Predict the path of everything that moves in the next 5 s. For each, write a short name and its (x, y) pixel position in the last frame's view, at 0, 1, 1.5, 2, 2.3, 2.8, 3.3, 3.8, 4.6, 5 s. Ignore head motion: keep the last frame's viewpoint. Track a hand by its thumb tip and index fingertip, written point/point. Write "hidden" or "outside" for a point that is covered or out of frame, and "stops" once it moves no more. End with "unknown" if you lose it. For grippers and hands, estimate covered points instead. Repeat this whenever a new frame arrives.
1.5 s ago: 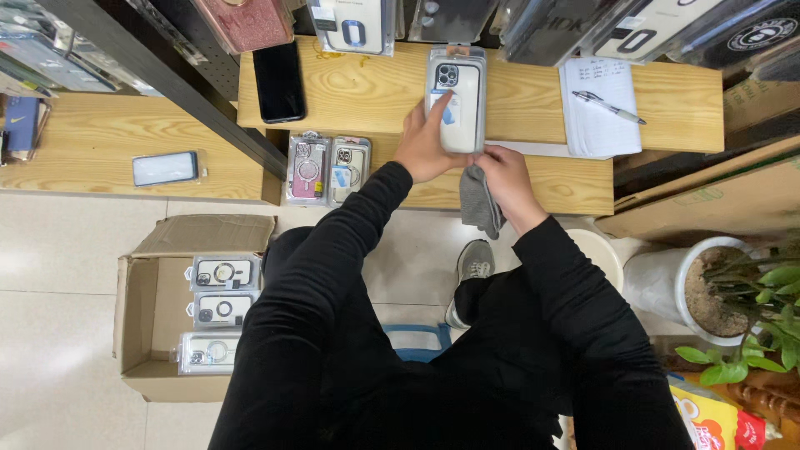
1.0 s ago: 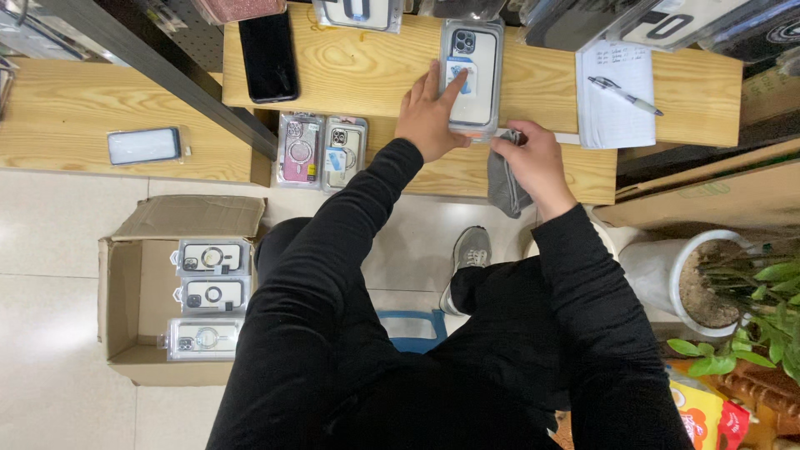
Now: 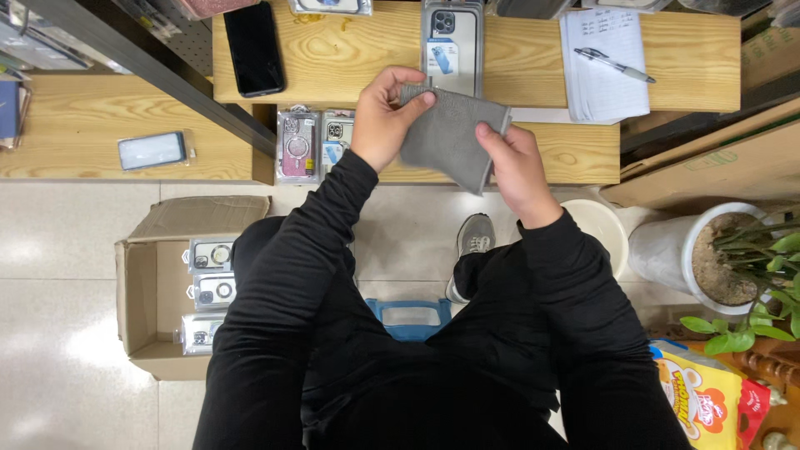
gray cleaning cloth: (452, 138) (504, 120) (521, 104) (496, 150) (501, 153) (480, 150) (475, 129) (427, 157) (439, 196) (439, 145)
packaged rhinestone phone case with ring: (336, 140) (348, 155) (425, 187) (457, 95) (468, 110) (422, 156) (413, 165) (416, 193) (353, 122) (426, 187)
left hand: (432, 100)/(425, 85) (348, 175)/(347, 196) (433, 209)/(411, 201) (432, 173)/(417, 146) (456, 188)/(439, 156) (391, 151)/(433, 154) (378, 155)/(422, 149) (408, 164)/(452, 156) (318, 117)/(357, 94) (423, 164)/(441, 138)
right hand: (482, 132)/(471, 137) (531, 100)/(545, 130) (553, 83)/(544, 116) (529, 121)/(512, 144) (509, 123)/(501, 138) (469, 149)/(462, 161) (498, 143)/(485, 163) (407, 215)/(426, 128) (474, 173)/(427, 156) (446, 195)/(434, 116)

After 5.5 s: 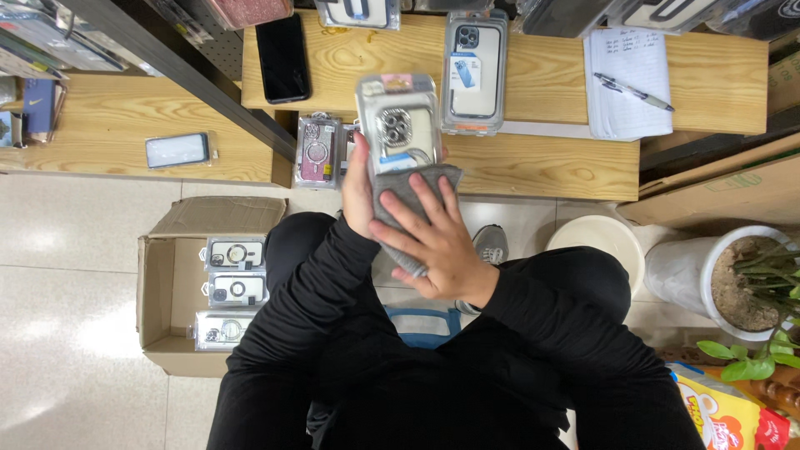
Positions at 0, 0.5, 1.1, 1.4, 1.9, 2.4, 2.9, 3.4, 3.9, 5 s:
gray cleaning cloth: (415, 206) (460, 192) (453, 185) (421, 217) (421, 246) (477, 178) (417, 216) (413, 225) (445, 156) (391, 214)
packaged rhinestone phone case with ring: (401, 148) (385, 141) (426, 180) (403, 166) (364, 154) (440, 183) (394, 153) (382, 147) (420, 170) (368, 148)
left hand: (353, 136)/(421, 132) (364, 137)/(374, 97) (410, 168)/(431, 127) (389, 150)/(397, 116) (349, 128)/(352, 100) (458, 184)/(430, 137) (389, 122)/(375, 101) (373, 124)/(361, 98) (421, 154)/(404, 118) (338, 112)/(386, 115)
right hand: (394, 282)/(367, 234) (510, 189)/(489, 167) (459, 247)/(443, 175) (439, 272)/(406, 214) (442, 252)/(400, 240) (510, 192)/(473, 140) (424, 242)/(403, 200) (427, 235)/(400, 202) (460, 173)/(435, 124) (397, 274)/(370, 233)

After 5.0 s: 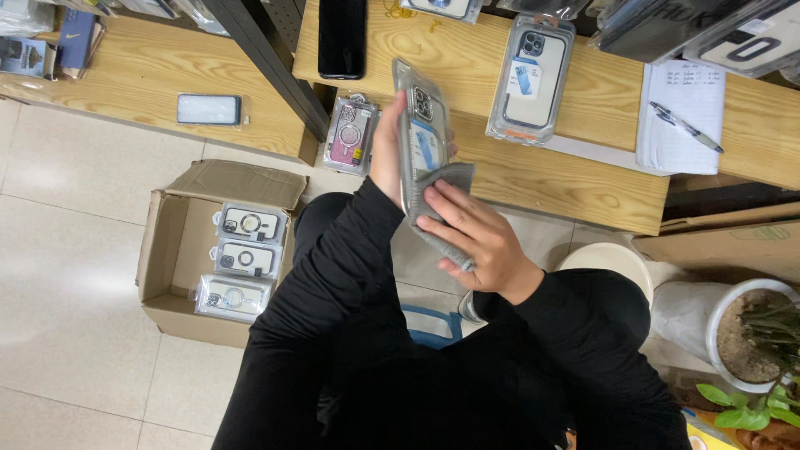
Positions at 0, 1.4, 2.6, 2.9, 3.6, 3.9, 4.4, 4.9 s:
gray cleaning cloth: (442, 210) (475, 215) (499, 202) (512, 208) (565, 166) (506, 210) (518, 211) (563, 193)
packaged rhinestone phone case with ring: (422, 140) (423, 145) (401, 143) (427, 145) (482, 182) (395, 110) (439, 135) (485, 184)
left hand: (403, 99)/(444, 110) (381, 105)/(455, 107) (379, 181)/(405, 100) (379, 132)/(448, 100) (448, 159)/(495, 163) (348, 129)/(396, 86) (401, 163)/(441, 122) (465, 192)/(488, 180)
right hand: (441, 271)/(416, 225) (494, 264)/(458, 232) (543, 189)/(499, 156) (556, 200)/(503, 160) (621, 185)/(578, 128) (565, 211)/(517, 176) (575, 186)/(512, 170) (626, 173)/(562, 148)

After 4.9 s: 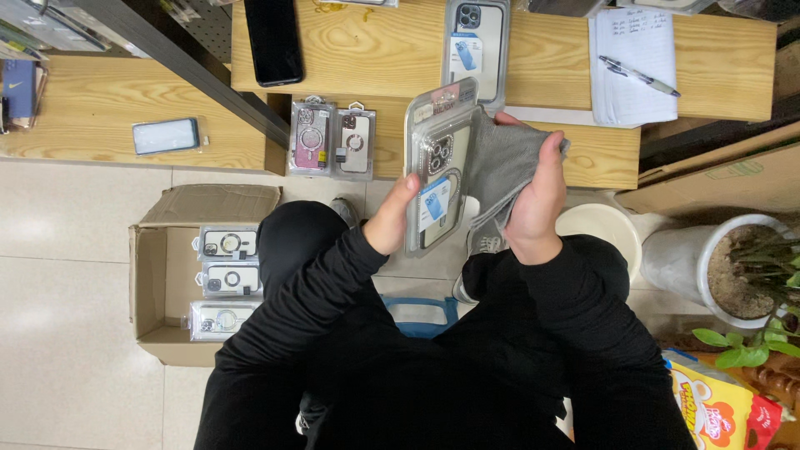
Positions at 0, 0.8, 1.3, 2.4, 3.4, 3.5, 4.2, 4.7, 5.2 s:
gray cleaning cloth: (505, 165) (417, 196) (522, 122) (485, 192) (509, 211) (511, 206) (512, 211) (513, 182) (507, 185)
packaged rhinestone phone case with ring: (439, 167) (422, 142) (451, 198) (407, 231) (439, 208) (438, 209) (447, 217) (441, 204) (438, 209)
left hand: (417, 179)/(443, 163) (372, 154)/(447, 155) (430, 190)/(463, 201) (385, 216)/(453, 227) (426, 259)/(465, 180) (424, 258)/(464, 177) (449, 249)/(471, 178) (433, 238)/(462, 172) (423, 245)/(466, 187)
right hand: (560, 135)/(498, 120) (400, 265)/(378, 212) (559, 116)/(539, 106) (510, 248)/(456, 195) (559, 242)/(476, 201) (556, 236)/(481, 195) (554, 239)/(481, 201) (551, 172)/(491, 165) (547, 200)/(482, 173)

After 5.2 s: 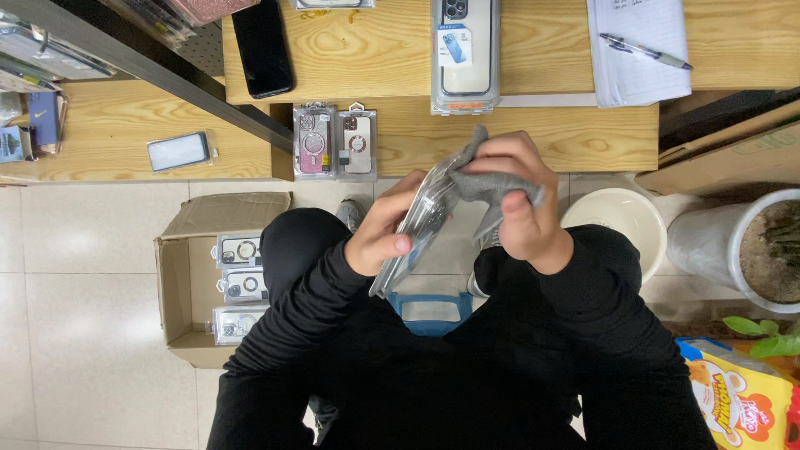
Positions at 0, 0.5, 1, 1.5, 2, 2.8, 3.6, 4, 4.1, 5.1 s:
gray cleaning cloth: (488, 190) (487, 182) (484, 204) (524, 147) (499, 175) (487, 219) (496, 180) (499, 187) (509, 158) (481, 172)
packaged rhinestone phone case with ring: (422, 217) (416, 216) (417, 237) (447, 236) (433, 207) (424, 232) (440, 181) (427, 169) (432, 168) (445, 198)
left hand: (408, 256)/(452, 192) (385, 220)/(441, 195) (391, 213)/(462, 224) (449, 221)/(483, 233) (430, 256)/(446, 166) (409, 238)/(459, 215) (463, 243)/(441, 158) (452, 225)/(433, 151) (450, 225)/(432, 149) (441, 266)/(457, 180)
right hand: (526, 205)/(464, 177) (545, 212)/(474, 164) (562, 241)/(460, 196) (619, 122)/(512, 99) (575, 164)/(476, 151) (537, 260)/(465, 202) (555, 187)/(527, 170) (564, 157)/(484, 147) (599, 143)/(530, 125) (500, 154)/(459, 127)

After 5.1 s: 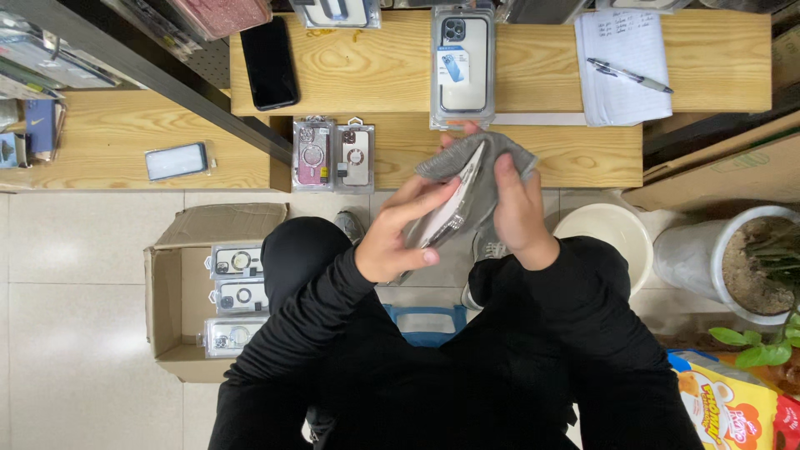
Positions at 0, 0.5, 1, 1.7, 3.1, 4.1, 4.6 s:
gray cleaning cloth: (482, 181) (456, 184) (499, 136) (436, 225) (434, 233) (445, 209) (436, 230)
packaged rhinestone phone case with ring: (448, 205) (395, 163) (440, 197) (355, 133) (324, 179) (324, 179) (326, 188)
left hand: (444, 270)/(459, 188) (349, 166)/(386, 150) (394, 177)/(443, 171) (308, 132)/(350, 114) (325, 246)/(308, 139) (322, 221)/(306, 140) (400, 217)/(338, 176)
right hand: (502, 164)/(462, 139) (453, 176)/(434, 168) (525, 152)/(497, 102) (455, 230)/(429, 193) (461, 207)/(430, 196) (472, 178)/(435, 171) (461, 196)/(424, 186)

